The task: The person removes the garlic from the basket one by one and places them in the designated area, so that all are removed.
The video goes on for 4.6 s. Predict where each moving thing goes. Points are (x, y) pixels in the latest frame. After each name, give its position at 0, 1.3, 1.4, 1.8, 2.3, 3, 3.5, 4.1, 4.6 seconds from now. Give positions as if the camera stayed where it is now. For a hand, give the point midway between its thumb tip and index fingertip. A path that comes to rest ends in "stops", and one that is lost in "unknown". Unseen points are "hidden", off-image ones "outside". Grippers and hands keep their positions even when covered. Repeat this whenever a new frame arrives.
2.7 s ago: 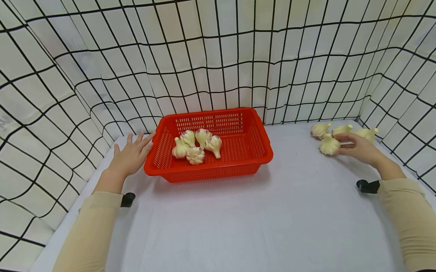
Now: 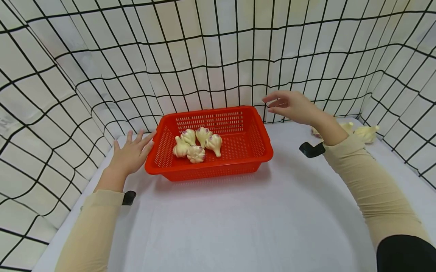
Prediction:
right hand: (258, 107) (213, 110) (211, 114) (208, 129) (204, 140) (203, 147) (207, 145) (208, 144) (210, 138)

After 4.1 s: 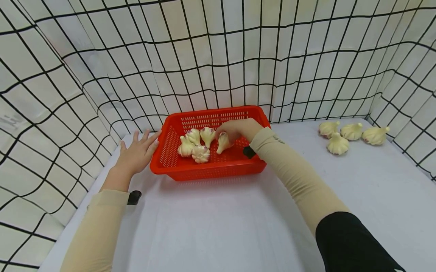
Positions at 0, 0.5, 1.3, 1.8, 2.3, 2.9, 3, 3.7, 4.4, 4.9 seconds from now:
white garlic bulb: (224, 141) (223, 138) (224, 130) (229, 126) (235, 124) (251, 121) (256, 120) (280, 118) (312, 118) (332, 118)
right hand: (213, 144) (215, 137) (216, 132) (221, 128) (227, 126) (245, 123) (249, 122) (274, 120) (304, 120) (324, 120)

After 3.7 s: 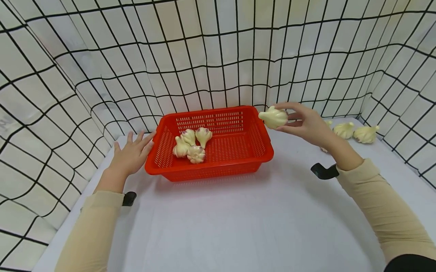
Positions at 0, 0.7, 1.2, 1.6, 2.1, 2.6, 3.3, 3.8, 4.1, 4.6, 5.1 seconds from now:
white garlic bulb: (274, 118) (305, 118) (324, 118) (337, 119) (352, 122) (358, 128) (359, 137) (356, 141) (354, 142) stops
right hand: (268, 120) (298, 120) (316, 119) (330, 120) (345, 123) (349, 130) (346, 138) (348, 142) (346, 141) stops

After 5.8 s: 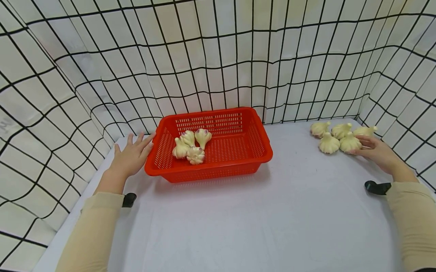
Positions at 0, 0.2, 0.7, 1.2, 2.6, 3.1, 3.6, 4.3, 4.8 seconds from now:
right hand: (344, 143) (345, 143) (350, 140) (349, 127) (286, 106) (262, 106) (239, 108) (215, 116) (205, 118)

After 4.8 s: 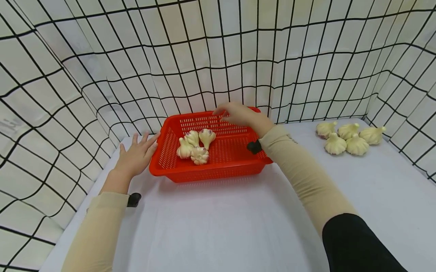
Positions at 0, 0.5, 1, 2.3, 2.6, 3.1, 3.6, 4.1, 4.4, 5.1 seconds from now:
purple-tinged white garlic bulb: (207, 137) (207, 137) (207, 137) (211, 139) (211, 140) (211, 140) (212, 140) (212, 136) (213, 132) (216, 129)
right hand: (209, 118) (201, 126) (197, 131) (203, 138) (203, 139) (203, 140) (205, 141) (205, 136) (205, 132) (208, 129)

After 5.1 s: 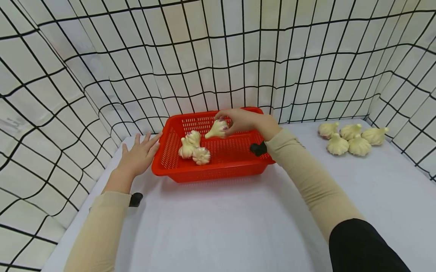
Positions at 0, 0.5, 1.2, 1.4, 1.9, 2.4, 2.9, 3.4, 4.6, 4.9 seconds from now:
purple-tinged white garlic bulb: (218, 129) (226, 127) (241, 125) (247, 125) (264, 124) (283, 124) (304, 126) (328, 126) (378, 127) (386, 129)
right hand: (210, 129) (219, 128) (235, 126) (240, 126) (257, 125) (276, 125) (297, 128) (319, 128) (365, 128) (373, 129)

